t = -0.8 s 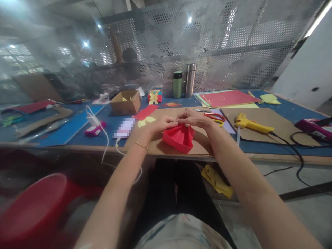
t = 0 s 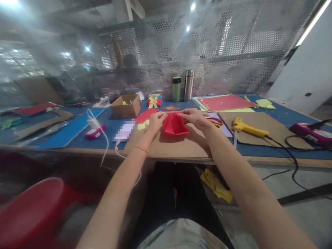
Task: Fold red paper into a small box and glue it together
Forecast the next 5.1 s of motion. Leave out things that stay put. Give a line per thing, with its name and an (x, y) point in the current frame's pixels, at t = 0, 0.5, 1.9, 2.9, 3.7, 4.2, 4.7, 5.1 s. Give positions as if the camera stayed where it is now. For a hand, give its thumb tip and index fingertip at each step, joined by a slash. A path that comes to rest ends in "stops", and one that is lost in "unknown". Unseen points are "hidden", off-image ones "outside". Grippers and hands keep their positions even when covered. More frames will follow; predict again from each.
red folded paper box: (175, 124) (178, 131) (177, 133) stops
left hand: (168, 115)/(167, 119) (175, 118)/(172, 124) (174, 120)/(173, 122) (173, 121)/(172, 124) unknown
right hand: (174, 114)/(180, 118) (173, 121)/(180, 122) (174, 116)/(178, 119) (172, 121)/(174, 120) (171, 122)/(173, 122) (172, 117)/(177, 122) (171, 120)/(178, 123) (171, 121)/(178, 123)

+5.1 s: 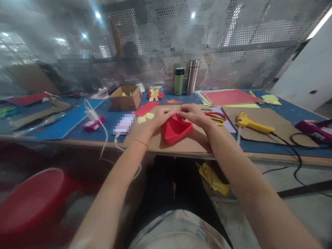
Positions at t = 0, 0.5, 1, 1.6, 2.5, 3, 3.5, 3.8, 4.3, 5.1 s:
red folded paper box: (176, 129) (177, 129) (177, 130) (177, 130) (175, 129) (177, 126) (178, 117) (176, 117) stops
left hand: (176, 112)/(170, 118) (175, 114)/(171, 119) (176, 112)/(168, 117) (176, 112)/(170, 117) (176, 105)/(168, 114) (165, 98)/(168, 113) (176, 111)/(172, 111) (172, 112)/(170, 110) (167, 110)/(165, 109) (168, 111)/(166, 106)
right hand: (172, 114)/(179, 117) (173, 111)/(179, 118) (173, 115)/(178, 118) (174, 112)/(180, 119) (172, 114)/(175, 118) (176, 111)/(180, 114) (182, 106)/(183, 108) stops

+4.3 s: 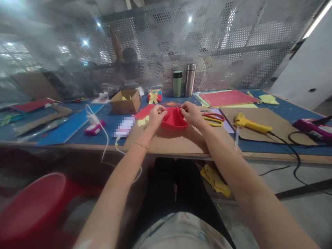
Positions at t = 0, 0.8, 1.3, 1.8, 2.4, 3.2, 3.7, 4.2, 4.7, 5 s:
red folded paper box: (174, 118) (175, 118) (173, 117) (173, 117) (174, 116) (172, 130) stops
left hand: (166, 112)/(164, 111) (168, 113)/(165, 108) (166, 112)/(164, 109) (165, 111)/(163, 109) (167, 111)/(166, 109) (171, 116)/(171, 117) (171, 116)/(172, 117) (172, 117)/(172, 118) stops
right hand: (179, 111)/(181, 111) (180, 110)/(180, 110) (177, 109)/(179, 107) (176, 110)/(179, 107) (177, 108)/(180, 108) (170, 116)/(174, 115) (171, 113)/(178, 116) (170, 114)/(177, 118) stops

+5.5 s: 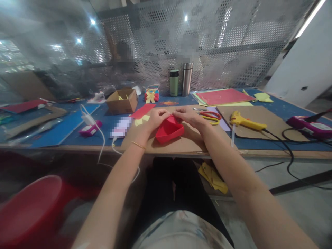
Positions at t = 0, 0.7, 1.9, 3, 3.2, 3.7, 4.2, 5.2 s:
red folded paper box: (170, 129) (168, 130) (168, 126) (169, 128) (169, 129) (168, 129) (168, 130) (173, 115)
left hand: (170, 113)/(168, 119) (169, 116)/(168, 119) (168, 105)/(162, 116) (169, 115)/(166, 119) stops
right hand: (168, 114)/(175, 119) (169, 117)/(177, 120) (172, 114)/(176, 117) (170, 111)/(177, 118) (169, 115)/(175, 118) (170, 110)/(175, 118) (170, 115)/(176, 119) (177, 104)/(182, 110)

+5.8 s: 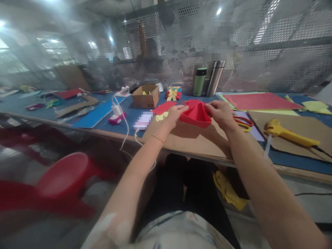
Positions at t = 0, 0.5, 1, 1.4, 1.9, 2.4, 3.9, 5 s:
left hand: (191, 105)/(186, 112) (186, 103)/(185, 108) (192, 107)/(193, 107) (191, 106)/(192, 109) (192, 106)/(191, 110) (193, 109)/(196, 110) (195, 112)/(198, 112) (194, 106)/(194, 107)
right hand: (200, 104)/(205, 111) (202, 99)/(201, 104) (197, 106)/(196, 106) (196, 107)/(194, 107) (194, 108)/(191, 108) (194, 103)/(196, 112) (194, 113)/(199, 114) (194, 106)/(195, 108)

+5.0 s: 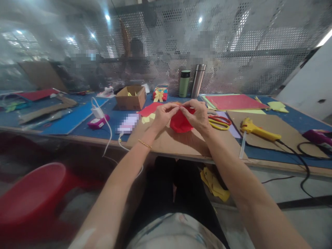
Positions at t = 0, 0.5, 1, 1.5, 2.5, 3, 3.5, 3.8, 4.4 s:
yellow hot glue gun: (257, 130) (257, 130) (257, 130) (257, 130) (257, 130) (253, 127) (243, 122) (228, 115) (210, 119)
right hand: (180, 108)/(181, 110) (183, 103)/(182, 109) (181, 107)/(182, 111) (183, 105)/(180, 103) (228, 100)/(222, 104) (252, 131)/(252, 131) unknown

